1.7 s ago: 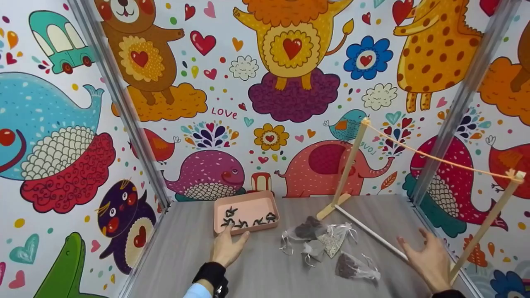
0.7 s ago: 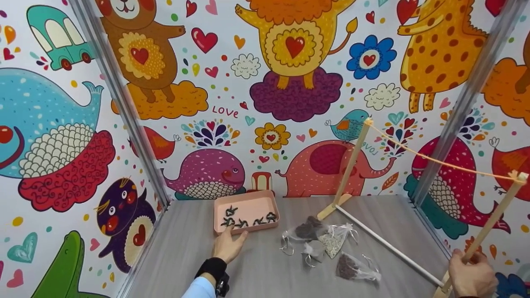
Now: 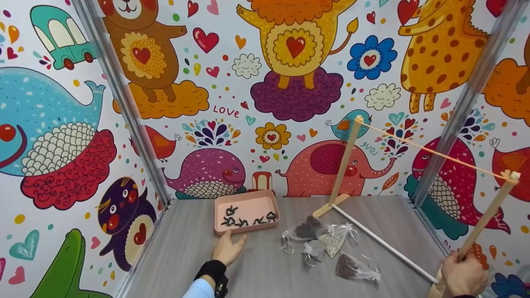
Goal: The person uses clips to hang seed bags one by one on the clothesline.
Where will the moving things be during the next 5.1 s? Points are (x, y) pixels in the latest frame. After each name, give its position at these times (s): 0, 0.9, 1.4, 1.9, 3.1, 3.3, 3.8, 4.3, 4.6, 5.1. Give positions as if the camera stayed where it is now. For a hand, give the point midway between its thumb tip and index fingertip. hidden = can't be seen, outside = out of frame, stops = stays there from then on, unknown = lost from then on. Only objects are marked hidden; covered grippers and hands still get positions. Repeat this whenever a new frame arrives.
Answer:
wooden clothesline rack: (401, 203) (358, 198) (340, 200) (328, 201) (309, 202) stops
pink plastic tray: (247, 211) (247, 211) (247, 211) (229, 211) (219, 210) (217, 211) (217, 210) (211, 217) (210, 227) (206, 237)
left hand: (238, 237) (237, 242) (241, 234) (261, 203) (239, 224) (236, 233) (236, 240) (223, 252) (216, 265) (216, 265)
right hand: (454, 261) (410, 238) (391, 230) (379, 225) (359, 229) (362, 238) (356, 252) (352, 254) (349, 254) (345, 248)

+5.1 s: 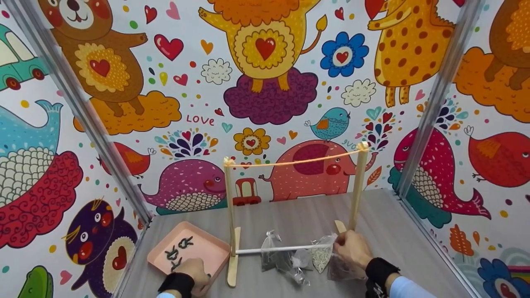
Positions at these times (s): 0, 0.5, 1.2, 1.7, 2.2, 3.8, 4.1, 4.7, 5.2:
dark green clip: hidden hidden hidden (228, 251) (270, 235) (296, 231) (288, 213) (267, 169) (249, 163)
mesh bag of dark brown seeds: (284, 262) (284, 262) (284, 262) (284, 262) (284, 262) hidden (276, 260) (250, 199) (246, 189)
left hand: (203, 283) (189, 274) (196, 268) (224, 247) (279, 235) (291, 271) (282, 240) (248, 177) (241, 163)
right hand: (335, 250) (333, 251) (328, 251) (316, 249) (283, 239) (303, 234) (298, 218) (277, 174) (259, 168)

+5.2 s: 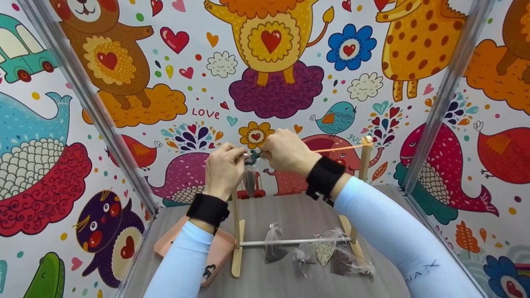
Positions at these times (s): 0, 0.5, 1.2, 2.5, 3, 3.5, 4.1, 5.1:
dark green clip: (253, 156) (249, 159) (261, 179) stops
dark green clip: hidden hidden hidden hidden (208, 249) (267, 236) (294, 233) (314, 235)
mesh bag of dark brown seeds: (250, 181) (247, 183) (261, 199) stops
mesh bag of white seeds: (304, 252) (304, 252) (304, 252) (304, 252) (304, 252) (304, 252) (304, 252) (285, 261)
left hand: (246, 156) (244, 158) (229, 184) (202, 275) (209, 255) (266, 238) (288, 235) (290, 247)
right hand: (263, 161) (257, 164) (314, 208) (327, 240) (319, 245) (294, 238) (304, 242) (328, 239)

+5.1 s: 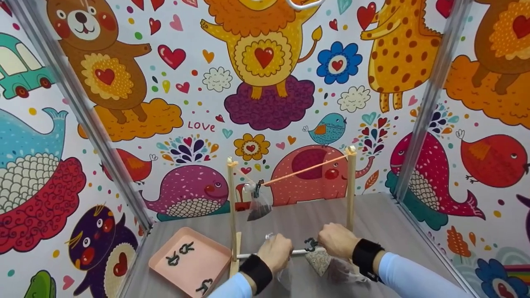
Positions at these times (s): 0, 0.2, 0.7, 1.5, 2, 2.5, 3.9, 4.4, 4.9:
dark green clip: (311, 244) (309, 243) (306, 238) (279, 178) (274, 184) (274, 192) stops
dark green clip: (204, 286) hidden hidden hidden hidden hidden (208, 283) (210, 281) (228, 249)
mesh bag of white seeds: (282, 272) (279, 253) (280, 200) (275, 198) (274, 203) (276, 211) stops
left hand: (287, 257) (277, 238) (275, 184) (269, 183) (267, 187) (269, 192) (208, 291) (209, 288) (231, 256)
right hand: (324, 248) (323, 247) (318, 241) (292, 185) (282, 186) (289, 197) (323, 239) (325, 242) (318, 245)

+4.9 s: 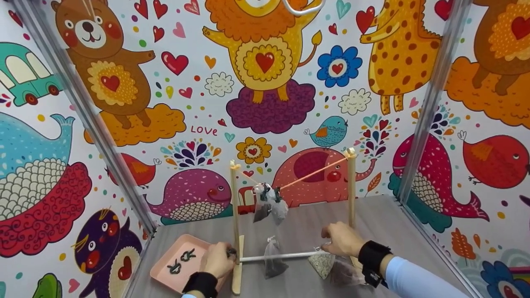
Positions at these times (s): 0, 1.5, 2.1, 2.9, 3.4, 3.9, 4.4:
dark green clip: (231, 252) (302, 249) (305, 239) (305, 227) (298, 183) (290, 189) (292, 191)
mesh bag of dark green seeds: (275, 265) (276, 265) (281, 274) (300, 198) (291, 208) stops
left hand: (234, 259) (275, 254) (286, 259) (291, 190) (284, 192) (286, 189) (284, 187)
right hand: (321, 248) (314, 259) (316, 249) (314, 232) (309, 191) (295, 191) (297, 195)

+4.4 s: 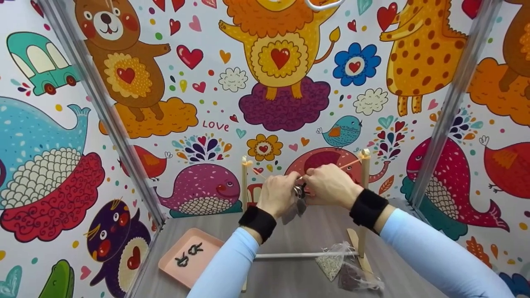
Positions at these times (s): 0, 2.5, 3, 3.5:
dark green clip: (181, 261) hidden hidden (244, 253)
right hand: (308, 195) (335, 260) (338, 264) (326, 264)

